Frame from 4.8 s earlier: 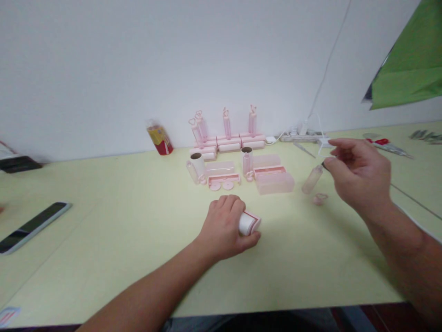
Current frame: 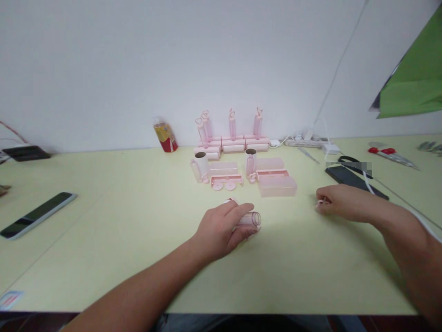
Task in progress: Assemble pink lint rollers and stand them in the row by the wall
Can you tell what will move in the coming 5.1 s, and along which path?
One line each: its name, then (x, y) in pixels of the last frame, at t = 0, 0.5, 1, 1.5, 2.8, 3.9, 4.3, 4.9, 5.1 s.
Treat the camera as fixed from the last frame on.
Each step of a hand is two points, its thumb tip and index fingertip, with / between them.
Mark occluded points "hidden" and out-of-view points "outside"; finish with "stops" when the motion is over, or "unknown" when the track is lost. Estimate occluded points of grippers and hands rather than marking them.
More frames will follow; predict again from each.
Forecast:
pink roller head with white roll: (233, 207) (233, 207) (233, 207) (233, 207) (233, 207) (225, 197) (229, 206) (230, 209) (231, 209)
clear pink handle tube: (246, 219) (249, 224) (248, 227) (251, 231) (259, 232) (274, 198) (271, 203) (269, 209) (267, 210)
pink heart-loop cap: (292, 215) (273, 222) (272, 225) (274, 230) (280, 229) (307, 199) (309, 205) (303, 210) (300, 214)
left hand: (251, 229)/(251, 209) (259, 237)/(257, 218) (259, 238)/(258, 220) (263, 244)/(257, 228) (269, 245)/(260, 231) (204, 186)/(229, 187) (207, 182)/(234, 198) (209, 181)/(238, 192) (216, 184)/(236, 194)

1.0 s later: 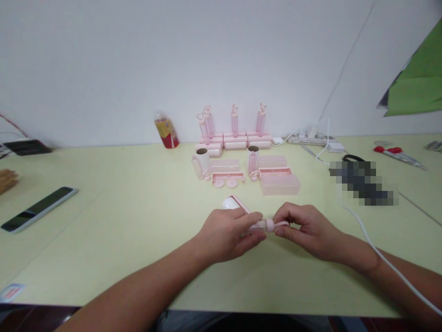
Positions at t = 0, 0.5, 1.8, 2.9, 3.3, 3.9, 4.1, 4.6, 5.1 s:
pink roller head with white roll: (233, 205) (233, 205) (233, 205) (227, 195) (231, 204) (232, 207) (232, 207) (234, 208) (235, 211)
clear pink handle tube: (250, 226) (253, 230) (261, 231) (277, 196) (273, 202) (272, 208) (269, 209) (266, 213) (267, 216)
pink heart-loop cap: (275, 224) (277, 229) (282, 228) (312, 198) (314, 205) (308, 210) (304, 214) (296, 222) (297, 226)
left hand: (261, 237)/(260, 219) (265, 243)/(259, 227) (271, 245)/(261, 229) (206, 183)/(231, 184) (209, 180)/(236, 196) (211, 178)/(240, 190) (217, 181)/(238, 191) (240, 202)/(238, 196) (242, 204)/(240, 199)
right hand: (276, 230)/(278, 229) (275, 237)/(285, 245) (270, 235)/(281, 243) (300, 202)/(296, 198) (297, 212)/(294, 202) (292, 217)/(288, 208) (289, 221)/(281, 209) (283, 225)/(269, 209) (282, 228)/(268, 212)

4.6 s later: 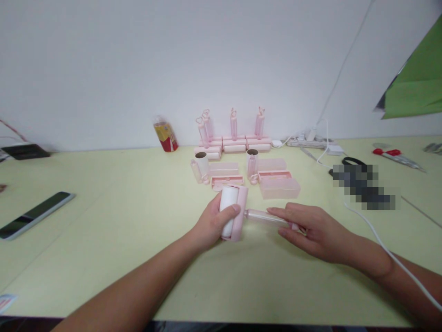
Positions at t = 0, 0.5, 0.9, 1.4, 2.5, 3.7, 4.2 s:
pink roller head with white roll: (233, 213) (235, 216) (234, 218) (240, 179) (258, 213) (262, 220) (261, 221)
clear pink handle tube: (266, 218) (267, 221) (266, 223) (267, 199) (240, 222) (231, 239) (230, 239)
pink heart-loop cap: (297, 228) (298, 232) (296, 235) (293, 219) hidden (204, 256) (204, 257)
translucent pink roller cover: (280, 188) (280, 188) (280, 188) (280, 188) (282, 195) (275, 211) (272, 213)
left hand: (240, 206)/(238, 201) (242, 208)/(239, 203) (243, 211)/(239, 204) (215, 189)/(246, 192) (250, 231)/(249, 231) (251, 237)/(246, 242) (252, 237)/(247, 242)
right hand: (283, 230)/(269, 214) (282, 233)/(268, 217) (279, 236)/(265, 218) (281, 224)/(271, 198) (289, 204)/(284, 185) (280, 216)/(269, 209) (278, 218)/(265, 207)

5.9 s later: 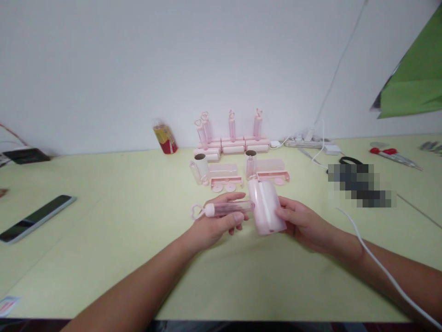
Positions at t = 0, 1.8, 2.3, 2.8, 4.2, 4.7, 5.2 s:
pink roller head with white roll: (262, 207) (183, 147) stops
clear pink handle tube: (233, 208) (177, 130) hidden hidden (179, 131) stops
pink heart-loop cap: (204, 211) (173, 121) stops
translucent pink roller cover: (269, 207) (184, 150) stops
clear pink handle tube: (249, 168) (249, 168) (249, 168) (249, 168) (248, 167) (253, 168) (283, 195)
left hand: (242, 216)/(243, 198) (183, 135)/(177, 137) unknown
right hand: (274, 212)/(261, 202) (267, 228)/(258, 219) (267, 227)/(258, 219) (268, 231)/(259, 222) (270, 231)/(261, 222) (270, 224)/(262, 215) (272, 206)/(276, 204)

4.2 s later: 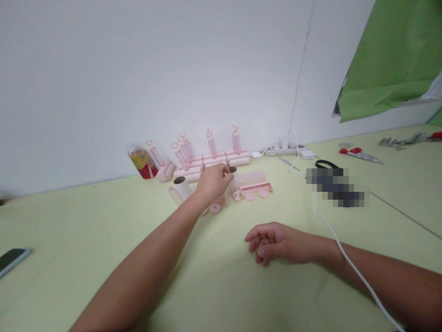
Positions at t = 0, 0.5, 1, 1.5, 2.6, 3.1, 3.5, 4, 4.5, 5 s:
clear pink handle tube: (232, 184) (235, 188) (268, 211) (268, 213) (272, 233) (274, 242) (276, 244) (279, 247) (265, 233) (255, 247)
pink heart-loop cap: (238, 196) (239, 199) (241, 203) (243, 207) (241, 243) (243, 249) (245, 256) (247, 255) (236, 243) (232, 248)
left hand: (231, 176)/(229, 175) (234, 174)/(230, 177) (253, 189)/(250, 195) (241, 204)/(236, 209) (250, 252)/(253, 247) (248, 259)/(247, 257) (250, 267)/(249, 269) (253, 265)/(253, 265) (247, 246)/(244, 242) (238, 251)/(233, 253)
right hand: (258, 257)/(249, 246) (257, 248)/(250, 237) (258, 226)/(262, 223) (260, 222)/(255, 206) (271, 232)/(256, 230) (269, 245)/(270, 263) (270, 247)/(274, 268) (274, 249)/(270, 267) (260, 228)/(261, 255) (272, 197)/(271, 193)

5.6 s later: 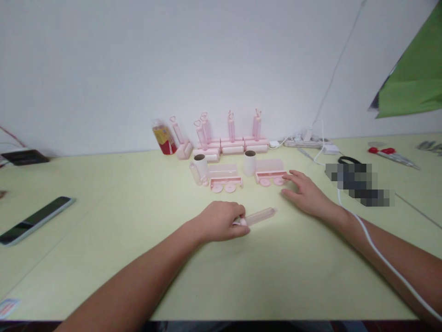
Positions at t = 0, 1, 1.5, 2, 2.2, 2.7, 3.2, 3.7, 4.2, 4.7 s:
white adhesive roll: (250, 163) (250, 163) (248, 154) (245, 195) (249, 197) (255, 200) (255, 199) (249, 192) (235, 192) (217, 206)
round pink end disc: (278, 182) (282, 188) (296, 174) (290, 190) (281, 193) (277, 197) (275, 195) (265, 187) (253, 196) (214, 229)
left hand: (247, 231)/(241, 222) (247, 160)/(250, 149) (244, 149)/(241, 150) (231, 193)/(232, 194) (235, 196)/(235, 200) (242, 198)/(238, 204) (241, 198)/(239, 204) (236, 194)/(236, 197) (221, 185)/(223, 184) (216, 183)/(224, 186)
right hand: (284, 191)/(282, 178) (282, 192)/(284, 194) (295, 183)/(295, 179) (287, 194)/(287, 193) (285, 200)/(294, 204) (281, 211)/(285, 209) (280, 211)/(284, 204) (278, 228)/(270, 204) (273, 200)/(268, 182) (273, 198)/(266, 188)

